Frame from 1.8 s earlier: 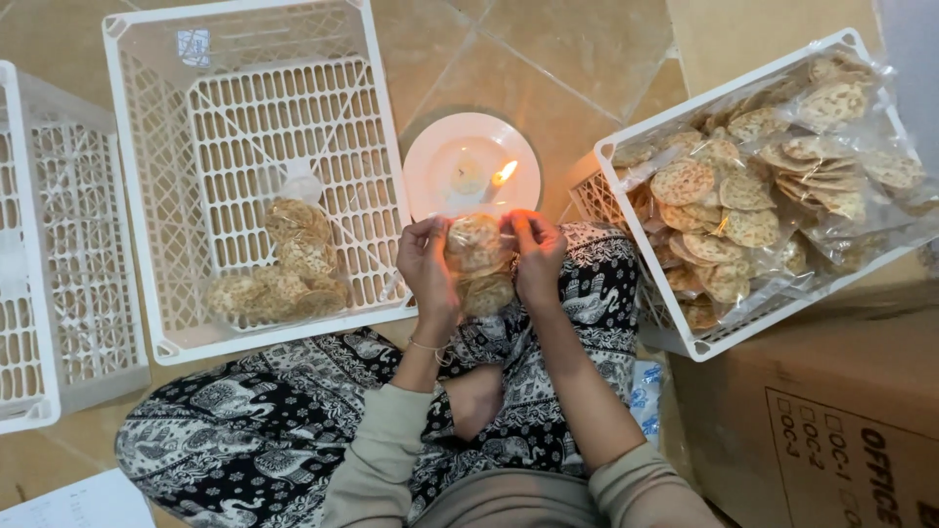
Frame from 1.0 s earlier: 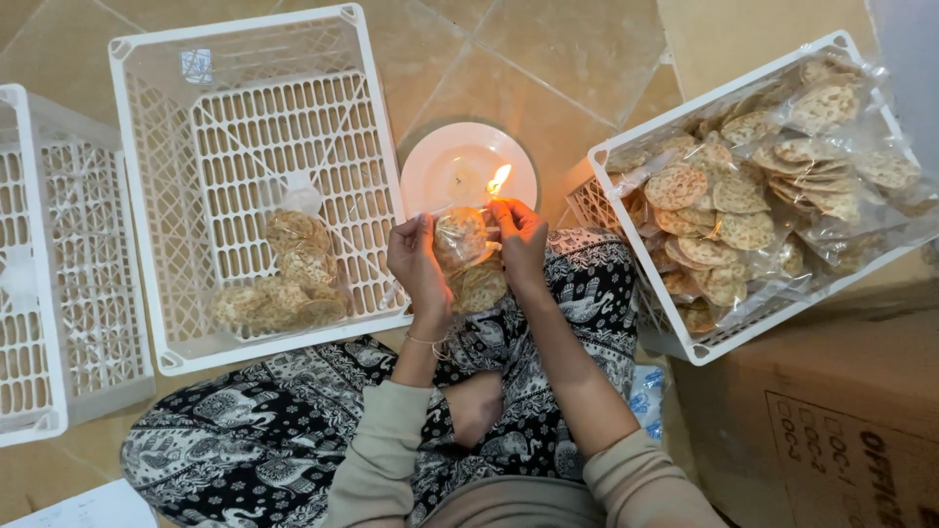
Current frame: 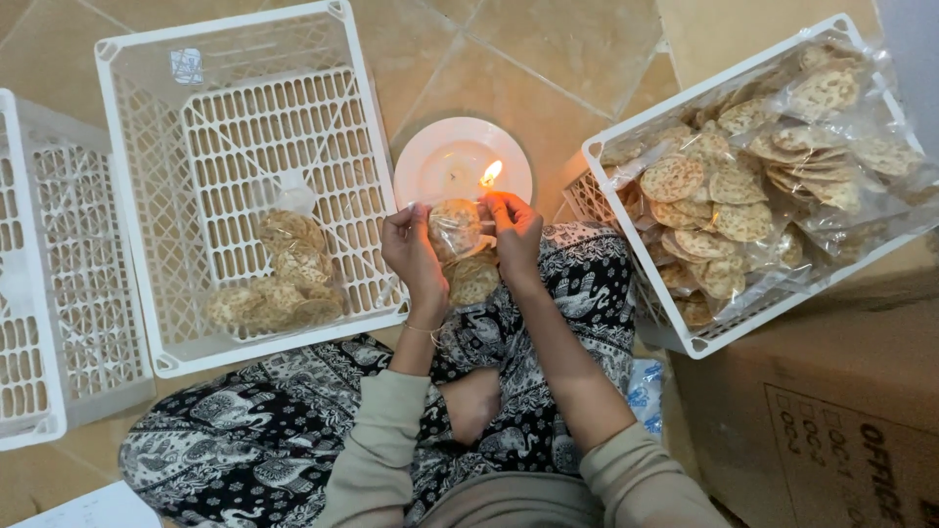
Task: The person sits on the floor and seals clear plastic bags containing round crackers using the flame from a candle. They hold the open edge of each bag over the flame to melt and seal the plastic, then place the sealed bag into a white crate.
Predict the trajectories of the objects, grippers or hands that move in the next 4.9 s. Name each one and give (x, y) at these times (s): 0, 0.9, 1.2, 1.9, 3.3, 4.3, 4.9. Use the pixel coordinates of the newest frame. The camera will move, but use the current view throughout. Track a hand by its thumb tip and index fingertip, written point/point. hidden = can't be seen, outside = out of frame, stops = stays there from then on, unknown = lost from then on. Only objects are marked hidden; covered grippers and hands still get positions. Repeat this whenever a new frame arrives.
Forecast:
clear plastic bag of round crackers: (464, 249) (469, 247) (471, 246) (481, 248) (490, 247) (466, 247) (465, 246)
left hand: (418, 207)/(415, 210) (429, 198)/(424, 204) (432, 196)/(430, 203) (437, 194)/(435, 199) (455, 190)/(451, 193) (423, 195)/(419, 201) (426, 188)/(422, 193)
right hand: (490, 194)/(479, 198) (500, 194)/(488, 204) (507, 195)/(497, 202) (514, 195)/(507, 200) (534, 198)/(522, 200) (500, 194)/(490, 197) (501, 193)/(495, 197)

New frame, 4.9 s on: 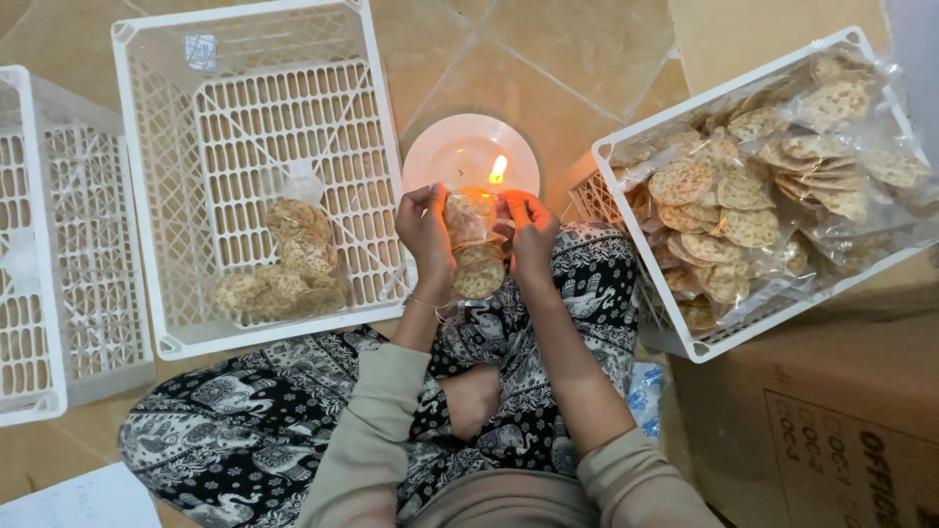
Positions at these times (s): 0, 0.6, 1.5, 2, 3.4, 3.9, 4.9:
clear plastic bag of round crackers: (474, 243) (491, 243) (500, 245) (505, 245) (519, 249) (507, 248) (493, 244)
left hand: (438, 184)/(434, 188) (462, 181)/(457, 184) (476, 182)/(470, 184) (484, 183)/(476, 184) (504, 184)/(486, 188) (477, 190)/(467, 186) (464, 181)/(448, 185)
right hand: (512, 192)/(506, 195) (533, 199)/(523, 201) (548, 204)/(539, 205) (553, 207)/(542, 209) (571, 218)/(563, 218) (555, 204)/(541, 208) (538, 197)/(526, 199)

